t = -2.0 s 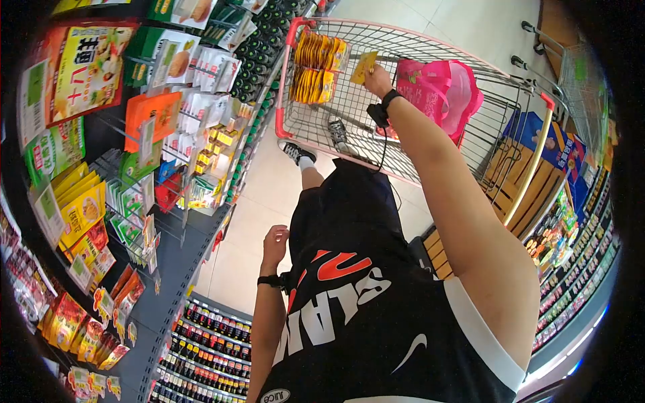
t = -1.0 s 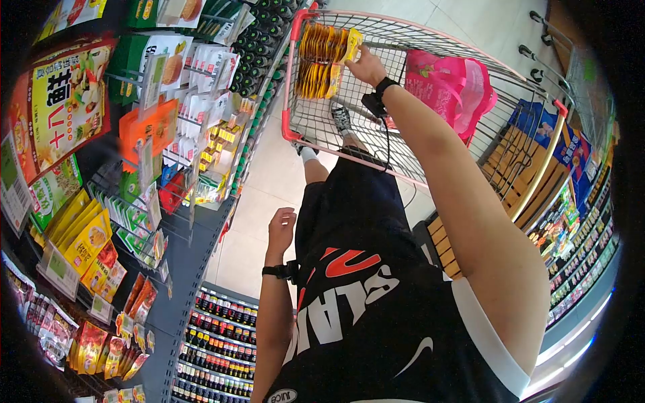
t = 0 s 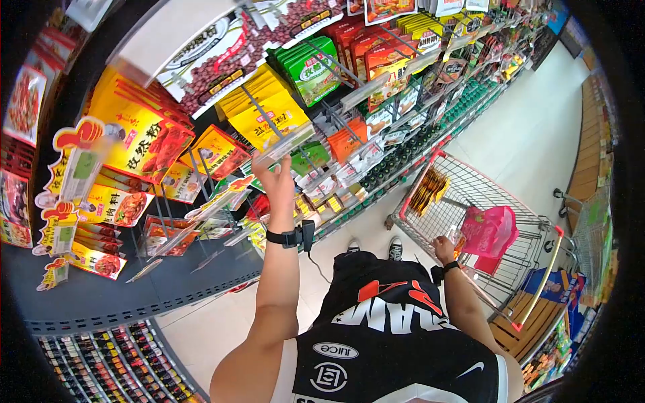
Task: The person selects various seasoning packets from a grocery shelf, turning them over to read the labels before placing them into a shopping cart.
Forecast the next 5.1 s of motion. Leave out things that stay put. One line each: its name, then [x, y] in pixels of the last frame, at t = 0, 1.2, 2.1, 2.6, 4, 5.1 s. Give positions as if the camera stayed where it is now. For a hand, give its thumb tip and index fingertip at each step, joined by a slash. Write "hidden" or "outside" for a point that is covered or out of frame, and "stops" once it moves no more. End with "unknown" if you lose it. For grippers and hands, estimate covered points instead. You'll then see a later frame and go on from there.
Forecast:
yellow seasoning packet: [270, 123] [342, 180] [418, 238] [416, 217] [457, 200] [447, 187]
left hand: [288, 156]/[258, 151] [326, 207]/[332, 200] [404, 242]/[402, 249] [403, 239]/[403, 240] [417, 255]/[416, 248] [414, 254]/[411, 249]
right hand: [435, 239]/[437, 239] [403, 230]/[403, 223] [429, 253]/[421, 253] [419, 248]/[417, 241] [456, 204]/[458, 193] [461, 182]/[452, 186]

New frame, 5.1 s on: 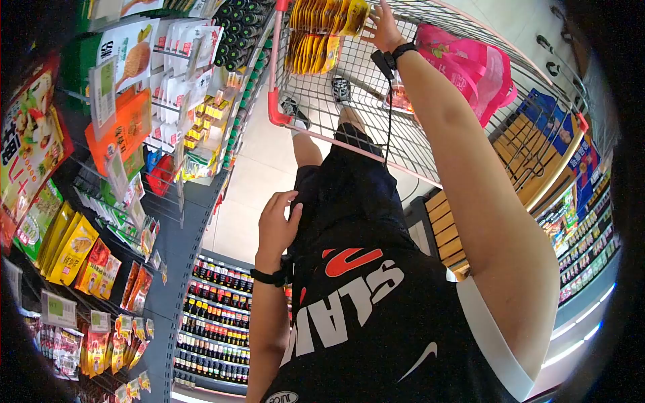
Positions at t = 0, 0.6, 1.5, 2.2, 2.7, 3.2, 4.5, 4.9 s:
yellow seasoning packet: [74, 252] [74, 252] [74, 252] [74, 252] [70, 253] [122, 282] [223, 250] [241, 261]
left hand: [300, 205]/[296, 193] [302, 192]/[298, 180] [227, 222]/[225, 217] [96, 261]/[93, 238] [99, 260]/[101, 249] [147, 291]/[138, 280] [215, 263]/[208, 265] [221, 257]/[220, 264]
right hand: [383, 3]/[371, 6] [364, 7]/[358, 8] [383, 61]/[381, 60] [346, 133]/[359, 119] [356, 140]/[367, 129] [356, 139]/[364, 131] [225, 260]/[217, 243] [285, 299]/[239, 268]

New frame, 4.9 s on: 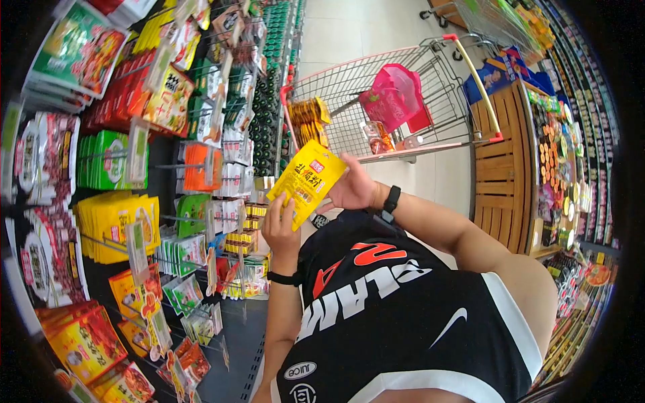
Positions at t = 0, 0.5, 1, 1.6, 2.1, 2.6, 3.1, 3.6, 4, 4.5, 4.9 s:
yellow seasoning packet: [306, 183] [353, 149] [358, 137] [352, 111] [324, 108] [327, 105] [318, 107] stops
red and silver seasoning packet: [377, 137] [377, 137] [377, 137] [377, 137] [377, 137] [377, 137] [375, 134] [371, 130] [341, 140] [320, 293] [289, 350]
left hand: [291, 211]/[291, 200] [326, 162]/[335, 149] [340, 151]/[341, 136] [351, 162]/[343, 155] [352, 176]/[344, 170] [348, 171]/[341, 165] [350, 168]/[344, 164] [358, 171]/[352, 166] [356, 166]/[335, 158] [349, 308]/[340, 301] [323, 361]/[309, 360]
right hand: [340, 156]/[306, 175] [361, 143]/[349, 145] [367, 134]/[354, 135] [354, 110]/[354, 110] [334, 107]/[334, 105] [337, 119]/[334, 111] [377, 136]/[374, 136] [377, 128]/[378, 128] [359, 133]/[355, 130] [334, 293]/[309, 283] [323, 354]/[311, 349]

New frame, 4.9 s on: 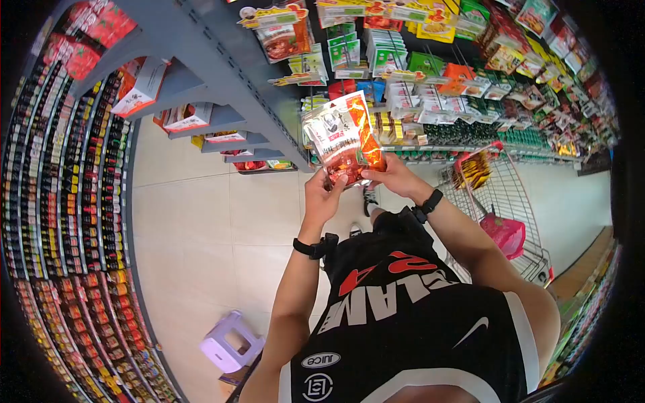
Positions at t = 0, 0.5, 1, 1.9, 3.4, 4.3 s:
red and silver seasoning packet: [345, 140] [321, 98] [310, 79] [292, 54] [290, 45] [297, 44]
left hand: [345, 176]/[341, 161] [297, 130]/[279, 117] [282, 40]/[270, 29] [266, 37]/[258, 13] [266, 48]/[253, 14] [327, 145]/[336, 127]
right hand: [363, 173]/[357, 163] [334, 112]/[332, 112] [332, 82]/[332, 85] [311, 68]/[310, 70] [299, 63]/[298, 61] [303, 57]/[301, 40]

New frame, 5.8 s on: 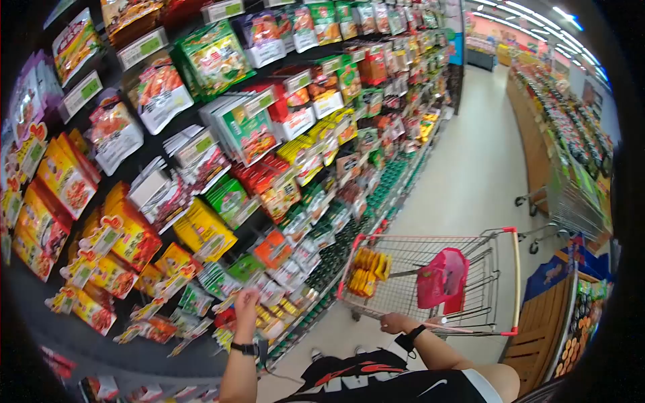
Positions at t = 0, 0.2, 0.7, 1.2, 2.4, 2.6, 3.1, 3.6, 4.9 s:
yellow seasoning packet: [207, 233] [207, 233] [205, 232] [211, 234] [215, 233] [219, 246] [235, 266] [310, 255] [381, 259]
left hand: [256, 295]/[257, 295] [235, 284]/[230, 276] [217, 258]/[206, 253] [219, 251]/[207, 254] [237, 233]/[227, 229] [220, 254]/[216, 252] [240, 279]/[240, 274] [313, 278]/[310, 260] [358, 272]/[365, 264]
right hand: [379, 331]/[384, 326] [374, 332]/[377, 327] [363, 313]/[364, 305] [356, 308]/[359, 301] [351, 301]/[353, 297] [343, 298]/[347, 294] [299, 289]/[295, 281] [314, 266]/[311, 261] [394, 267]/[392, 262]

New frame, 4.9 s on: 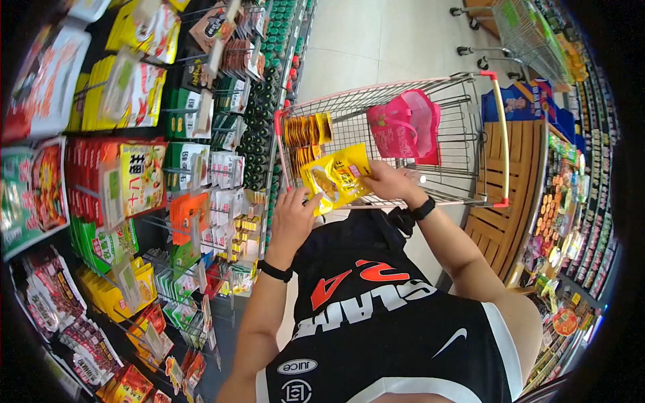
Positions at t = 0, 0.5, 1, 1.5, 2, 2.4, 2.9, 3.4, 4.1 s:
yellow seasoning packet: [339, 178] [365, 139] [325, 123] [329, 127] [331, 125] [328, 126] [328, 127] [328, 127] hidden
left hand: [314, 212]/[319, 195] [365, 194]/[360, 182] [362, 214]/[357, 205] [360, 213]/[354, 204] [358, 213]/[352, 205] [353, 215]/[347, 207] [346, 234]/[341, 225] [297, 284]/[291, 275] [268, 317]/[261, 310]
right hand: [362, 179]/[353, 168] [366, 139]/[365, 141] [340, 129]/[336, 129] [325, 141]/[336, 121] [327, 133]/[331, 117] [329, 124]/[332, 119] [340, 141]/[341, 142] [254, 250]/[251, 249] [148, 288]/[146, 288]

